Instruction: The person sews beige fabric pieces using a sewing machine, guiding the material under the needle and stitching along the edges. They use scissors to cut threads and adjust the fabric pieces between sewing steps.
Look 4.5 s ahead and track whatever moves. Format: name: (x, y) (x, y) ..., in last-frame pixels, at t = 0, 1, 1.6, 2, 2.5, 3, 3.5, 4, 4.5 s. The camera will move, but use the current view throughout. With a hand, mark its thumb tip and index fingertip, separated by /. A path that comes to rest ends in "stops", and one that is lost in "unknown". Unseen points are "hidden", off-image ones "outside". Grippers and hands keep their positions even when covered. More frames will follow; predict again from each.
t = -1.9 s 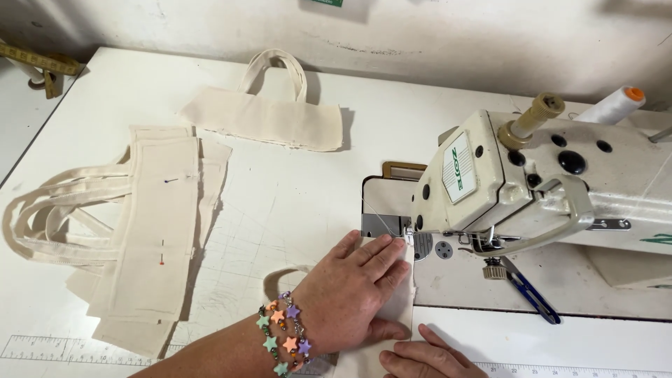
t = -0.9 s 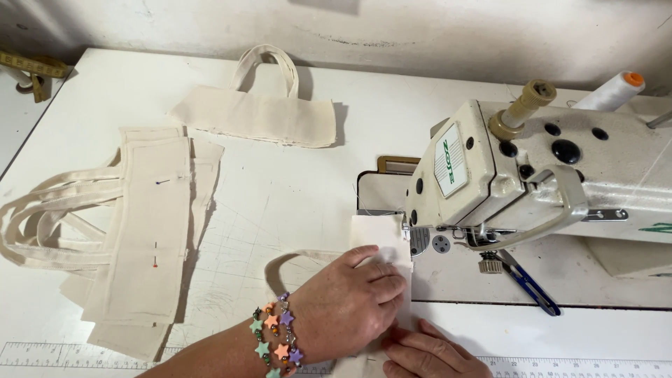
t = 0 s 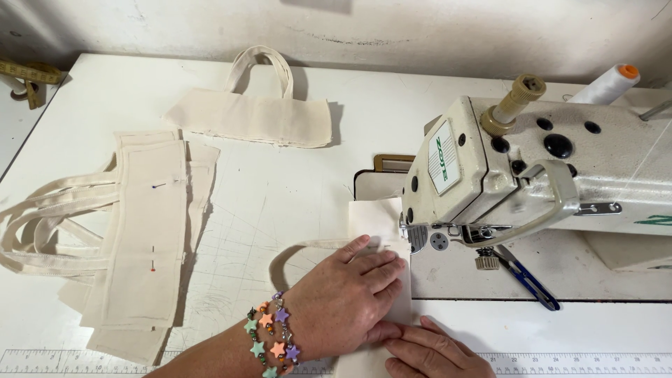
beige fabric piece with loop handle: (376, 289) (376, 281) (378, 273) (378, 268) (378, 257) (377, 245) (376, 239) (377, 238) (376, 232)
left hand: (400, 331)/(393, 283) (394, 305)/(395, 281) (397, 346)/(388, 321) (391, 339)/(368, 322) (384, 309)/(377, 311) (392, 323)/(372, 325) (387, 319)/(374, 320) (388, 322)/(373, 322) (386, 313)/(374, 317)

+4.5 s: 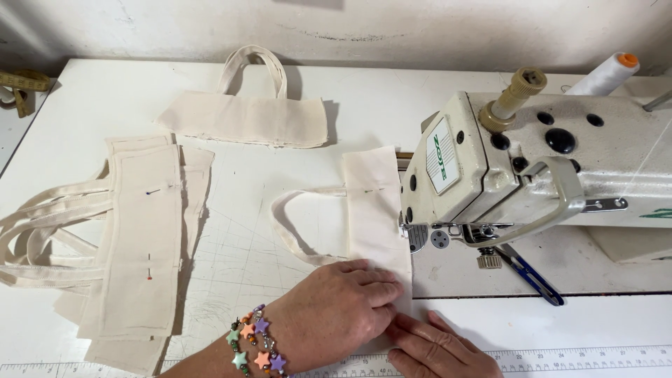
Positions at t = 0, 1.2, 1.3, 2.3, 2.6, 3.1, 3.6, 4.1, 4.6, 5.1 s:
beige fabric piece with loop handle: (374, 231) (372, 206) (373, 205) (371, 191) (370, 187) (369, 179) (367, 173) (366, 167) (364, 163) (362, 160)
left hand: (386, 314)/(374, 318) (390, 344)/(389, 292) (389, 344)/(389, 291) (388, 333)/(390, 275) (387, 328)/(389, 270) (388, 315)/(390, 260) (389, 310)/(390, 249) (390, 305)/(392, 240) (392, 300)/(393, 234) (395, 296)/(392, 226)
right hand: (398, 360)/(381, 353) (389, 368)/(404, 332) (389, 366)/(406, 332) (497, 292)/(510, 260) (496, 290)/(510, 259) stops

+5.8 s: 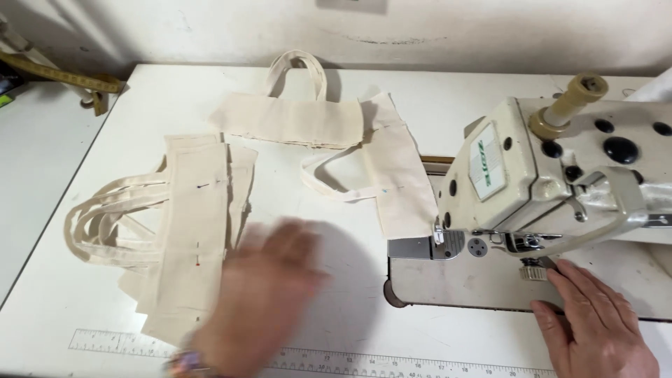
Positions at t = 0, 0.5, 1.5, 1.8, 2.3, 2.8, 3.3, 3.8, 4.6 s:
beige fabric piece with handle and red pin: (195, 227) (194, 224) (366, 333) (374, 335) (410, 335) (413, 338) (411, 335) (415, 340) (410, 341)
left hand: (320, 274)/(315, 244) (225, 230)/(193, 240) (395, 360)/(380, 350) (397, 355)/(415, 277) (443, 353)/(452, 290) (439, 349)/(443, 297) (411, 273)/(397, 263) (414, 281)/(400, 279) (411, 283)/(412, 269)
right hand: (537, 300)/(553, 270) (536, 303)/(553, 271) (541, 308)/(557, 278) (543, 308)/(560, 280) (540, 312)/(558, 279) (442, 334)/(454, 302) (435, 338)/(446, 303) (459, 300)/(476, 287) (460, 306)/(471, 296)

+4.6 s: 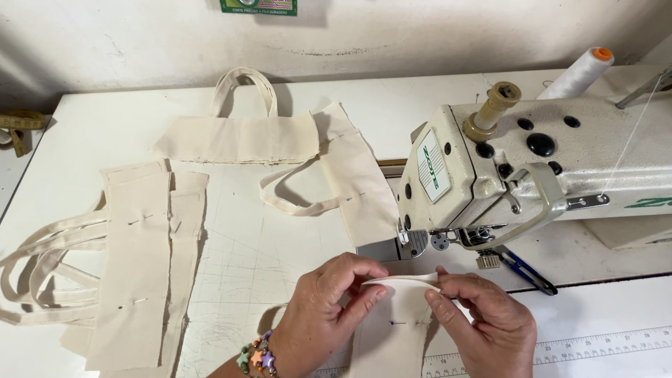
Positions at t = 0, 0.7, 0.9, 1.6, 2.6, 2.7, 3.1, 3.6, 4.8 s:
beige fabric piece with handle and red pin: (388, 347) (392, 350) (393, 349) (396, 333) (396, 333) (396, 333) (396, 334) (397, 333) (392, 322)
left hand: (382, 289)/(381, 276) (426, 326)/(424, 323) (421, 329)/(429, 308) (422, 316)/(422, 266) (422, 315)/(420, 266) (422, 314)/(420, 267) (422, 313)/(419, 266) (423, 314)/(419, 268) (410, 306)/(418, 258)
right hand: (431, 302)/(440, 291) (429, 288)/(445, 291) (426, 286)/(435, 283) (491, 282)/(494, 275) (483, 286)/(483, 281) (483, 286)/(482, 281) (482, 286)/(482, 281) (479, 286)/(481, 281) (608, 264)/(641, 269)

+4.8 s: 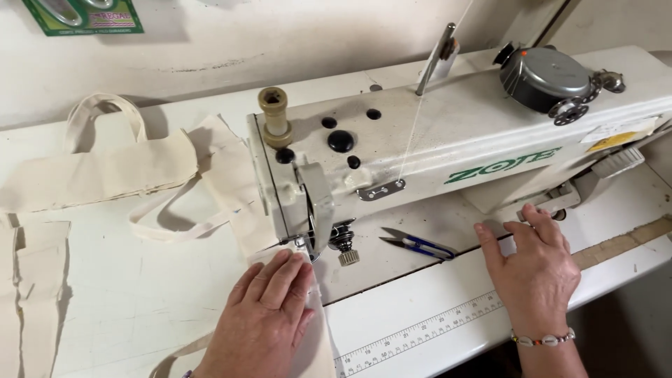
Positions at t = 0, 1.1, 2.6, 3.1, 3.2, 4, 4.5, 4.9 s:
left hand: (313, 312)/(309, 264) (321, 324)/(309, 269) (325, 338)/(304, 274) (321, 334)/(306, 278) (317, 336)/(308, 287) (315, 334)/(307, 288) stops
right hand: (483, 229)/(508, 227) (487, 228)/(509, 225) (425, 270)/(437, 241) stops

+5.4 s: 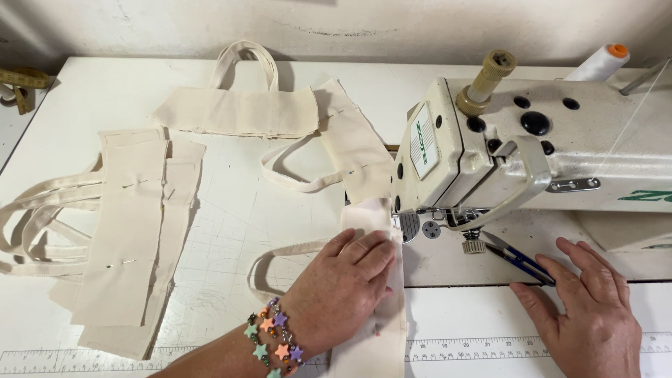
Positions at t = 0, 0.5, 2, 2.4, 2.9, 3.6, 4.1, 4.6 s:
beige fabric piece with handle and red pin: (370, 281) (369, 268) (370, 230) (371, 218) (371, 210) (369, 205) (369, 203) (369, 198)
left hand: (387, 292)/(392, 258) (402, 334)/(392, 269) (381, 288)/(390, 276) (400, 324)/(383, 285) (399, 330)/(382, 271) (402, 335)/(383, 265) (401, 332)/(383, 263) (400, 326)/(385, 259)

